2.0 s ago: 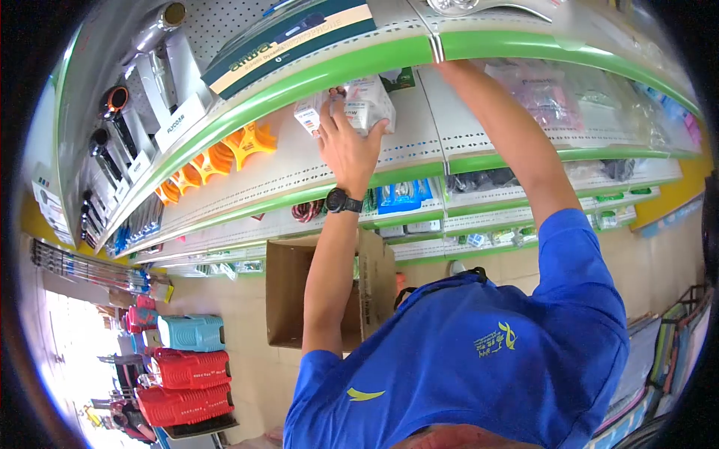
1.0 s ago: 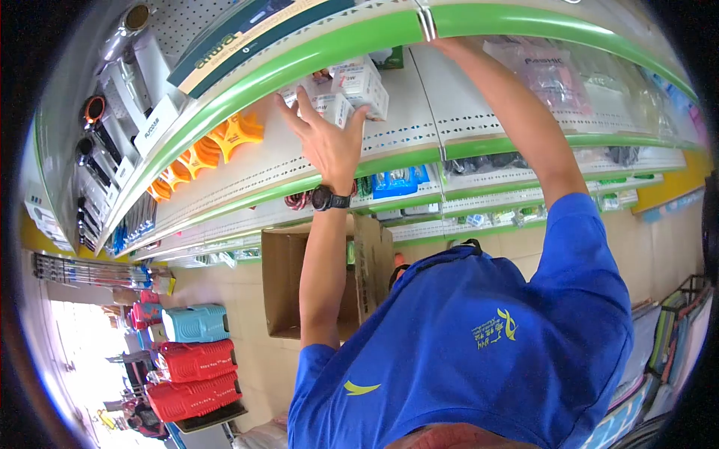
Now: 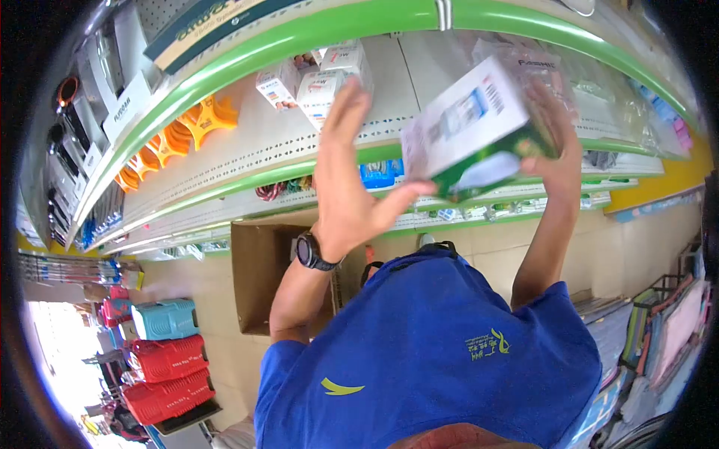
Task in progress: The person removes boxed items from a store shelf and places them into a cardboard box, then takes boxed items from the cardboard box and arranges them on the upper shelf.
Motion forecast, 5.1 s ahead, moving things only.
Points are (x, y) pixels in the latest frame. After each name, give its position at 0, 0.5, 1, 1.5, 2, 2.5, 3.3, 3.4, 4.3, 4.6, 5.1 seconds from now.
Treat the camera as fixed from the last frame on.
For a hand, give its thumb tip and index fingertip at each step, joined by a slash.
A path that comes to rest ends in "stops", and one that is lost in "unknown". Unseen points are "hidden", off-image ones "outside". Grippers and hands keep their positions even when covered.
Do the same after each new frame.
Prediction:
green and white bulb box: (477, 132) (323, 235) (266, 298) (300, 281) (293, 273) stops
first bunch of white bulb boxes: (320, 97) (320, 97) (320, 97) (320, 97) (320, 97) (320, 97) (328, 105) (329, 105) (315, 108) (331, 110) (341, 107)
left hand: (434, 187)/(368, 90) (319, 280)/(279, 225) (263, 295)/(232, 283) (298, 284)/(281, 273) (301, 256)/(288, 253) (335, 265)/(319, 260) (332, 264)/(320, 263) (333, 263)/(322, 262) (293, 198)/(240, 178) (338, 92)/(277, 53) (365, 61)/(325, 28)
right hand: (518, 158)/(539, 84) (392, 163)/(393, 103) (418, 86)/(423, 82) (415, 91)/(421, 93) (420, 91)/(426, 90) (346, 118)/(380, 50) (324, 123)/(320, 67) (325, 124)/(320, 68) (336, 119)/(338, 49) (357, 62)/(370, 36) (365, 34)/(356, 38)

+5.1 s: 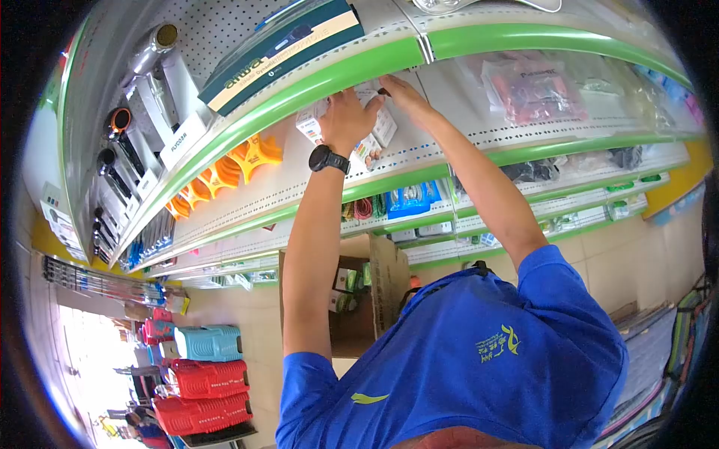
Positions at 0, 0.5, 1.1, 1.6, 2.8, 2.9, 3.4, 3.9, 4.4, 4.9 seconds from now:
first bunch of white bulb boxes: (371, 140) (373, 135) (352, 129) (315, 298) (362, 325) stops
second bunch of white bulb boxes: (375, 99) (379, 103) (380, 106) (384, 97) (379, 88) (365, 95) (305, 291) (381, 309) (386, 323) (386, 323)
left hand: (383, 98)/(347, 72) (378, 101)/(349, 76) (357, 121)/(322, 94) (308, 285)/(283, 279) (338, 304)/(328, 304) (317, 317)/(304, 318) (318, 345)/(316, 356) (316, 347)/(315, 356) (322, 344)/(320, 347) (321, 344)/(319, 350)
right hand: (381, 73)/(376, 77) (377, 75)/(375, 80) (365, 91)/(366, 70) (328, 104)/(330, 75) (345, 98)/(344, 67) (338, 109)/(329, 79) (297, 312)/(262, 308) (362, 323)/(346, 315) (300, 303)/(284, 293) (319, 89)/(310, 66)

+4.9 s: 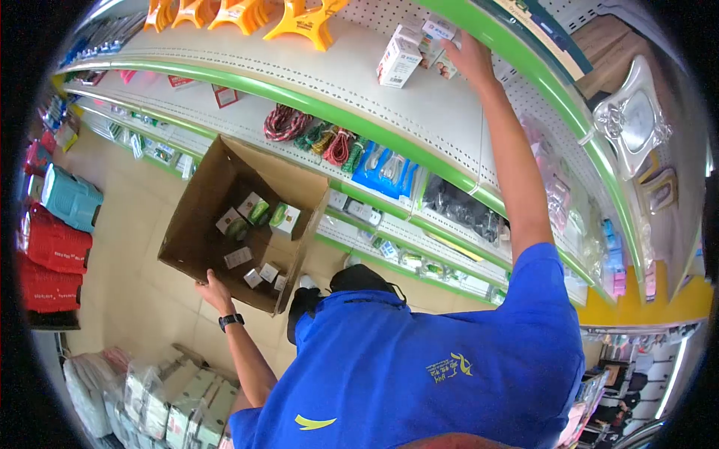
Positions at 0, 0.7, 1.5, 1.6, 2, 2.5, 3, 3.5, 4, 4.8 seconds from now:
third bunch of white bulb boxes: (439, 46) (440, 50) (445, 53) (447, 55) (448, 56) (449, 58) (450, 133) (256, 248) (260, 253) (260, 253)
right hand: (443, 41)/(455, 22) (432, 42)/(456, 21) (449, 46)/(466, 30) (454, 50)/(470, 35) (455, 59)/(475, 40) (453, 57)/(472, 40) (473, 145)/(484, 119) (253, 249)/(256, 224) (239, 196)/(234, 175) (363, 39)/(388, 21)

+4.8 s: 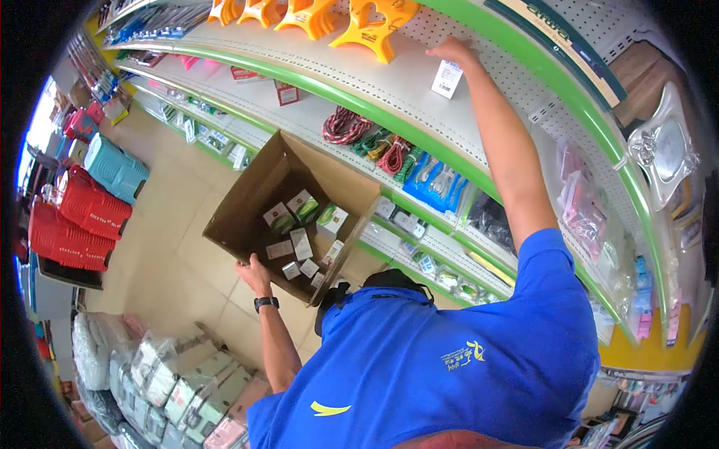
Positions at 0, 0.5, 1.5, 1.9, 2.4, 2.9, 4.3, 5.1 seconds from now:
bunch of small white bulb boxes: (449, 54) (453, 52) (455, 60) (443, 68) (444, 66) (446, 55) (453, 51) (303, 213)
right hand: (422, 56)/(446, 41) (439, 50)/(451, 42) (462, 48)/(462, 35) (441, 56)/(437, 42) (446, 52)/(447, 37) (452, 49)/(444, 29) (446, 51)/(462, 28) (313, 198)/(300, 186)

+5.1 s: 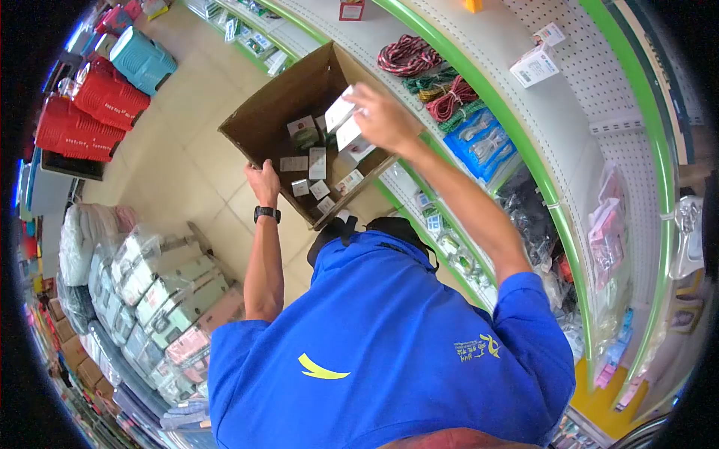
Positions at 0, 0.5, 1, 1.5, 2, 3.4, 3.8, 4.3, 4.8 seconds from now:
bunch of small white bulb boxes: (349, 123) (308, 171) (308, 171) (308, 171) (308, 171) hidden hidden hidden hidden
pair of small white bulb boxes: (536, 64) (536, 64) (538, 55) (540, 52) (480, 24) hidden hidden hidden hidden
open brown cardboard box: (318, 132) (323, 132) (322, 131) (321, 131) (321, 133) (342, 148) (340, 147) (344, 155) (340, 146)
left hand: (268, 159)/(255, 160) (268, 159)/(256, 159) (268, 160)/(255, 160) (268, 160)/(254, 160) (268, 160)/(254, 161) (271, 166)/(258, 176) (268, 157)/(256, 166) stops
right hand: (357, 114)/(346, 98) (415, 49)/(420, 26) (533, 34)/(558, 22) (542, 36)/(548, 20) (477, 42)/(476, 10) (587, 387)/(589, 384) unknown

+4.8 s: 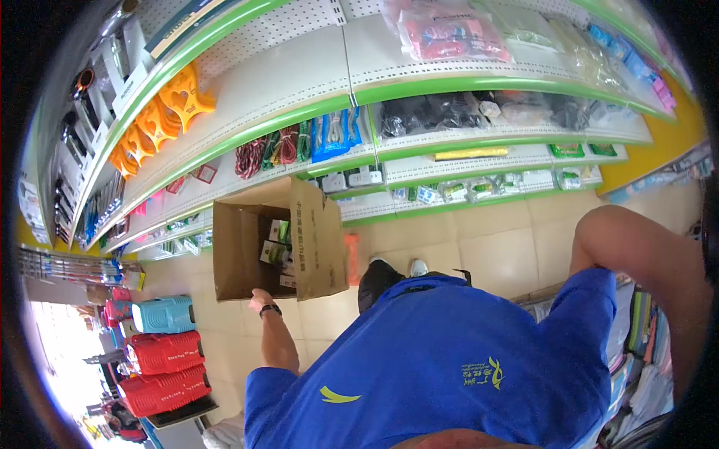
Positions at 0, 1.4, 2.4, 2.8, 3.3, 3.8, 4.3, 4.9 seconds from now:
open brown cardboard box: (279, 239) (271, 241) (271, 244) (271, 244) (271, 244) (271, 244) (271, 244) (254, 239)

